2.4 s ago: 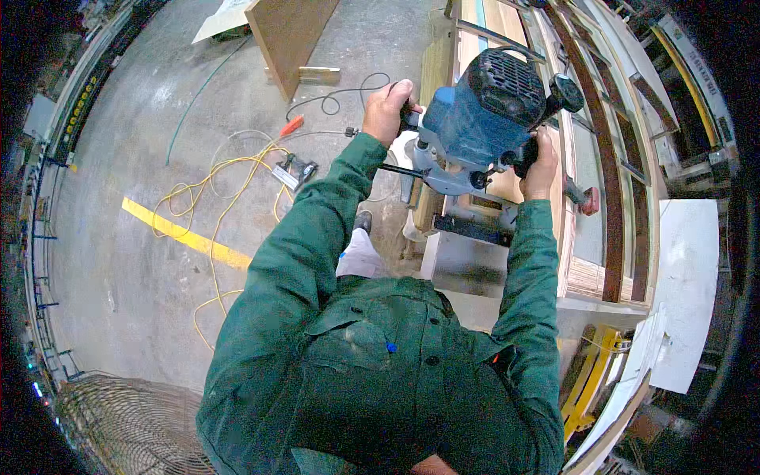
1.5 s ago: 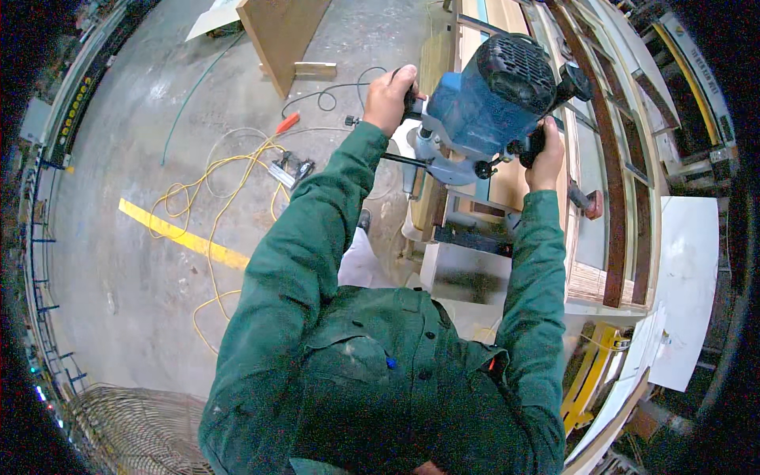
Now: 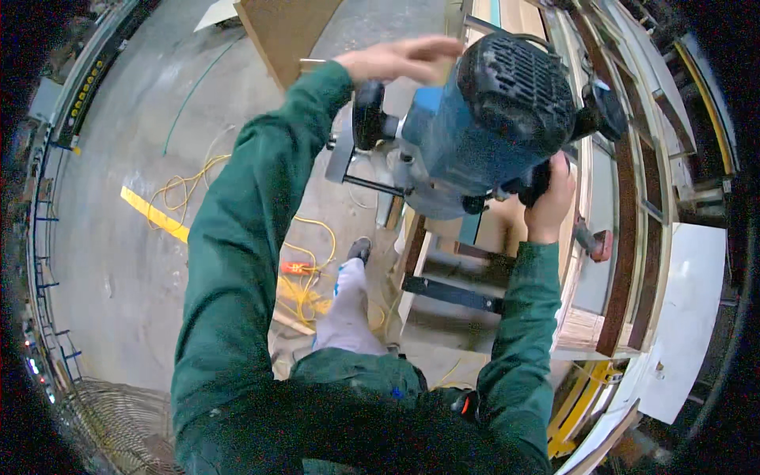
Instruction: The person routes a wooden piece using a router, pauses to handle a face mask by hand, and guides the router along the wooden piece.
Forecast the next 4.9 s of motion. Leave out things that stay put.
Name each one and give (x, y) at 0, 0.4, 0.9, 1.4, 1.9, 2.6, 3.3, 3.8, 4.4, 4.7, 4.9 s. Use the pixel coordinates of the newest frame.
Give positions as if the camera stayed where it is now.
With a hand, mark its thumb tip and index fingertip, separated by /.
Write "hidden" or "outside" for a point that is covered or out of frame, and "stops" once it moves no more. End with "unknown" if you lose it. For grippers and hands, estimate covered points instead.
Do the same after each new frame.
blue and black plunge router: (477, 133) (480, 133) (491, 142) (479, 126) (476, 127) (489, 130) (494, 130) (492, 148) (491, 176) (487, 182) (489, 187)
left hand: (440, 75)/(461, 48) (441, 77)/(442, 71) (430, 58)/(436, 51) (388, 69)/(400, 88) (394, 72)/(400, 101) (405, 73)/(411, 101) (413, 75)/(416, 107) (412, 88)/(412, 122) (404, 115)/(405, 144) (400, 121)/(401, 152) (401, 125)/(401, 156)
right hand: (561, 152)/(536, 155) (558, 158)/(547, 145) (557, 170)/(556, 156) (563, 146)/(542, 147) (562, 143)/(541, 145) (571, 148)/(548, 152) (574, 150)/(548, 157) (577, 165)/(547, 172) (571, 190)/(549, 195) (574, 197)/(545, 201) (574, 201)/(548, 204)

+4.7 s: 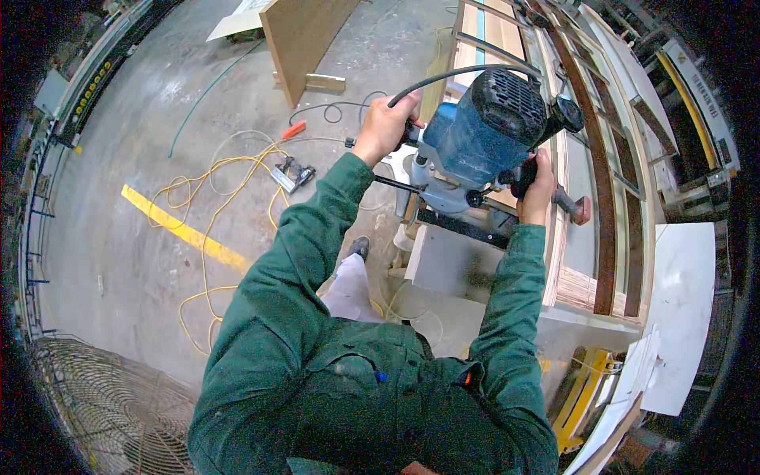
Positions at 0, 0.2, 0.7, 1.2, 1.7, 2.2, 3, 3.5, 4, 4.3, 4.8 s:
blue and black plunge router: (479, 140) (480, 142) (480, 143) (479, 142) (476, 140) (473, 137) (469, 134) (470, 126) (473, 117) (472, 113) (476, 106)
left hand: (416, 93)/(415, 119) (417, 95)/(415, 121) (416, 98)/(414, 123) (414, 94)/(415, 120) (416, 88)/(415, 115) (415, 83)/(413, 111) (411, 81)/(411, 106) (409, 76)/(410, 103) (411, 71)/(410, 100) (414, 66)/(413, 92) (418, 62)/(421, 82)
right hand: (546, 151)/(525, 159) (547, 153)/(527, 160) (549, 155)/(528, 162) (548, 156)/(526, 165) (542, 158)/(525, 168) (542, 160)/(516, 168) (538, 158)/(515, 165) (538, 144)/(514, 153) (539, 133)/(516, 142) (540, 126)/(518, 136) (543, 117)/(524, 123)

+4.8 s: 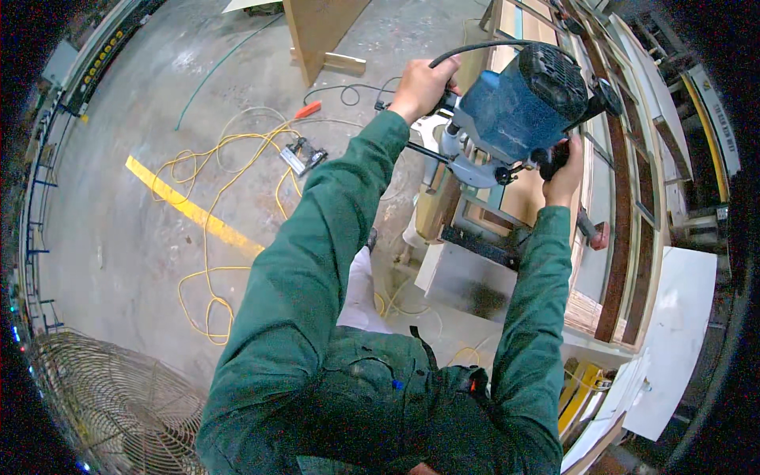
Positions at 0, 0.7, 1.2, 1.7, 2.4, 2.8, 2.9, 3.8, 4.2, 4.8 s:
blue and black plunge router: (513, 115) (511, 131) (512, 147) (506, 149) (511, 126) (518, 119) (518, 120) (514, 149) (514, 152) (514, 124)
left hand: (457, 59)/(456, 80) (455, 73)/(451, 101) (456, 88)/(452, 113) (453, 85)/(448, 112) (462, 68)/(455, 93) (464, 67)/(460, 91) (465, 71)/(460, 94) (459, 91)/(453, 115) (454, 98)/(450, 120) (461, 71)/(458, 92)
right hand: (579, 137)/(558, 140) (580, 151)/(557, 153) (579, 170)/(559, 174) (576, 181)/(550, 181) (579, 150)/(556, 153) (581, 137)/(559, 142) (582, 137)/(561, 143) (582, 172)/(560, 173) (579, 169)/(560, 169) (581, 143)/(562, 145)

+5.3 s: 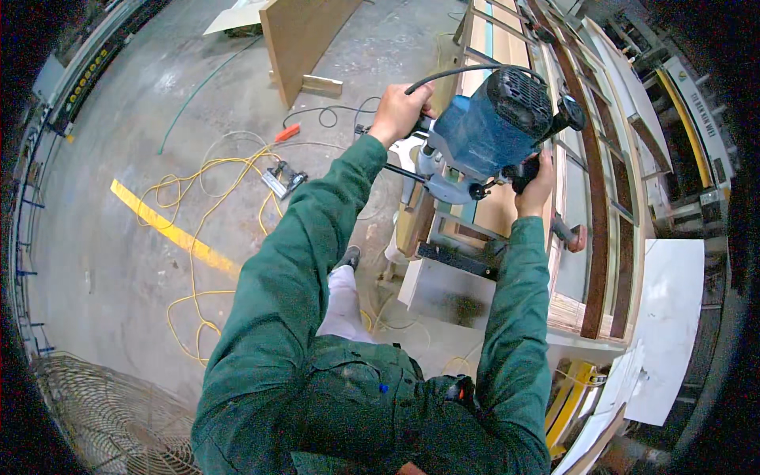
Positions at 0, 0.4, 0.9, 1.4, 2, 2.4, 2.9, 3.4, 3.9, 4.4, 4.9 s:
blue and black plunge router: (486, 135) (479, 133) (484, 133) (487, 134) (489, 135) (487, 147) (485, 172) (483, 174) (484, 166) (485, 155) (481, 146)
left hand: (431, 85)/(428, 106) (430, 79)/(426, 102) (431, 84)/(429, 106) (435, 87)/(432, 108) (435, 85)/(432, 107) (431, 98)/(428, 123) (424, 120)/(421, 143) (424, 121)/(422, 141) (422, 115)/(423, 137) (427, 102)/(426, 126) (430, 90)/(425, 114)
right hand: (549, 150)/(529, 154) (547, 155)/(523, 161) (547, 153)/(524, 157) (550, 151)/(529, 157) (552, 152)/(529, 158) (549, 163)/(527, 170) (552, 186)/(526, 193) (552, 187)/(527, 195) (550, 185)/(531, 190) (550, 173)/(527, 177) (545, 170)/(522, 176)

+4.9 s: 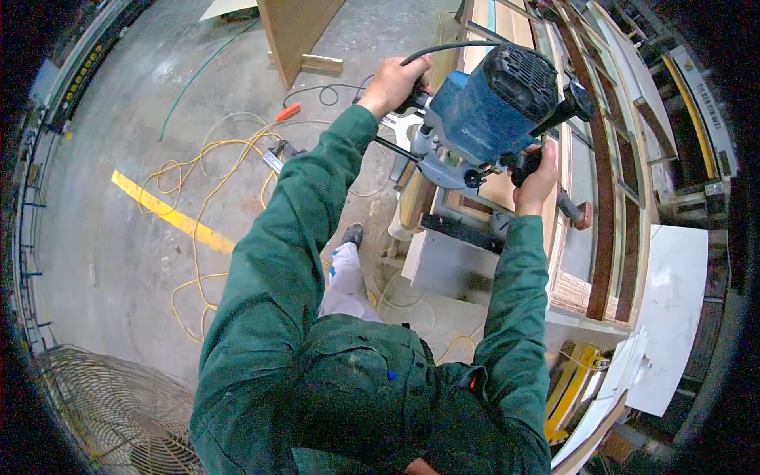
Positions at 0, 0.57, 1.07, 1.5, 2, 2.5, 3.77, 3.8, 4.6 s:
blue and black plunge router: (484, 116) (491, 119) (486, 149) (495, 121) (498, 34) stops
left hand: (431, 60)/(427, 84) (434, 65)/(431, 82) (431, 94)/(429, 106) (435, 58)/(435, 72) outside/(457, 6) outside/(451, 11) outside/(450, 12) outside/(453, 12) outside/(456, 11)
right hand: (551, 143)/(527, 149) (556, 148)/(535, 143) (546, 182)/(540, 166) (557, 161)/(556, 152) (554, 62)/(543, 62) (545, 56)/(533, 59) stops

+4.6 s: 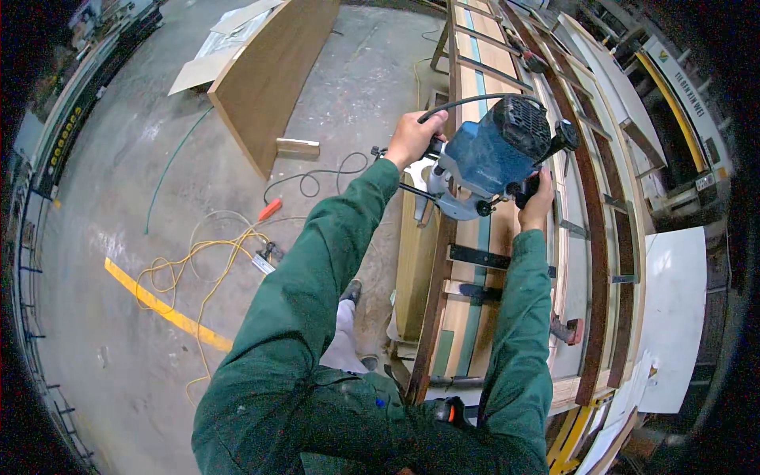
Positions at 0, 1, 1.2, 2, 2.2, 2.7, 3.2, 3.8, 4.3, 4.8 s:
blue and black plunge router: (492, 154) (483, 152) (491, 153) (473, 144) (488, 153) (489, 155) (494, 154) (491, 159) (497, 166) (460, 145)
left hand: (445, 115)/(443, 129) (435, 121)/(432, 125) (438, 127)/(435, 120) (440, 132)/(432, 129) (443, 134)/(433, 129) (442, 139)/(434, 133) (449, 133)/(441, 128) (293, 278)/(330, 298) (285, 314)/(333, 324) (413, 359)/(440, 351)
right hand: (549, 168)/(530, 173) (566, 251)/(578, 239) (540, 425)/(545, 419) (347, 406)/(355, 395) (366, 394)/(370, 384) (532, 181)/(540, 168) (539, 162)/(538, 156) (540, 156)/(535, 152) (546, 164)/(541, 159) (520, 138)/(513, 140)

